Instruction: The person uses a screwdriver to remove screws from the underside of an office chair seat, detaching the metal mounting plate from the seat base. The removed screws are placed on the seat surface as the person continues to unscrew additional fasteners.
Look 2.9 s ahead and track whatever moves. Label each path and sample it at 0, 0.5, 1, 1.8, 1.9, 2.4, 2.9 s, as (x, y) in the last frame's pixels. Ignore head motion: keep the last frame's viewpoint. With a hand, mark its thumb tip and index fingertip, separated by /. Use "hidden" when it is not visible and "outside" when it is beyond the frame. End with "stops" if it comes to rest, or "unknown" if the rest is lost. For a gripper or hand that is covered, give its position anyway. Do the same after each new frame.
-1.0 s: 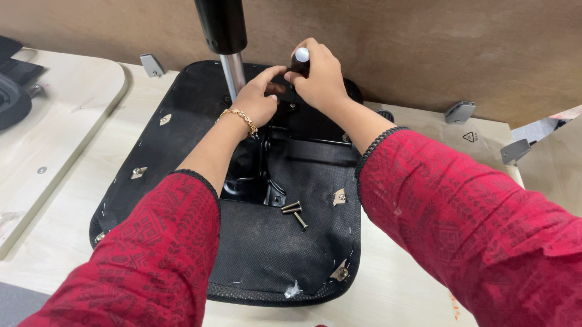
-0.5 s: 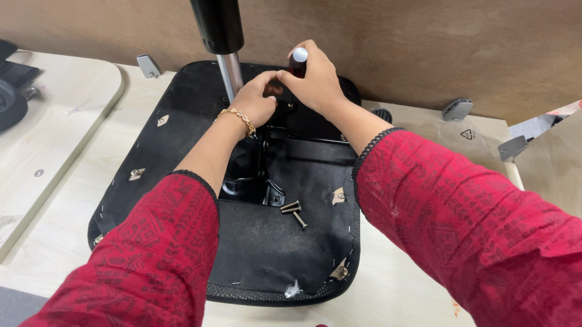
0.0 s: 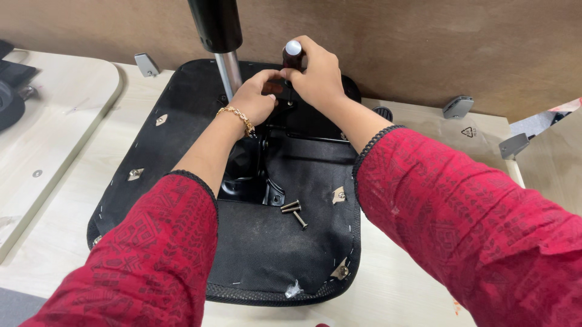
black screwdriver with silver cap: (292, 62) (303, 63) (299, 67) (308, 66) (307, 65) (297, 65) (299, 64)
left hand: (273, 98)/(282, 75) (268, 96)/(278, 72) (263, 94)/(271, 70) (265, 95)/(266, 67) stops
right hand: (284, 70)/(291, 48) (288, 64)/(296, 54) (294, 74)/(291, 57) (296, 70)/(304, 54) (298, 74)/(303, 51) (282, 75)/(290, 58) (286, 71)/(292, 52)

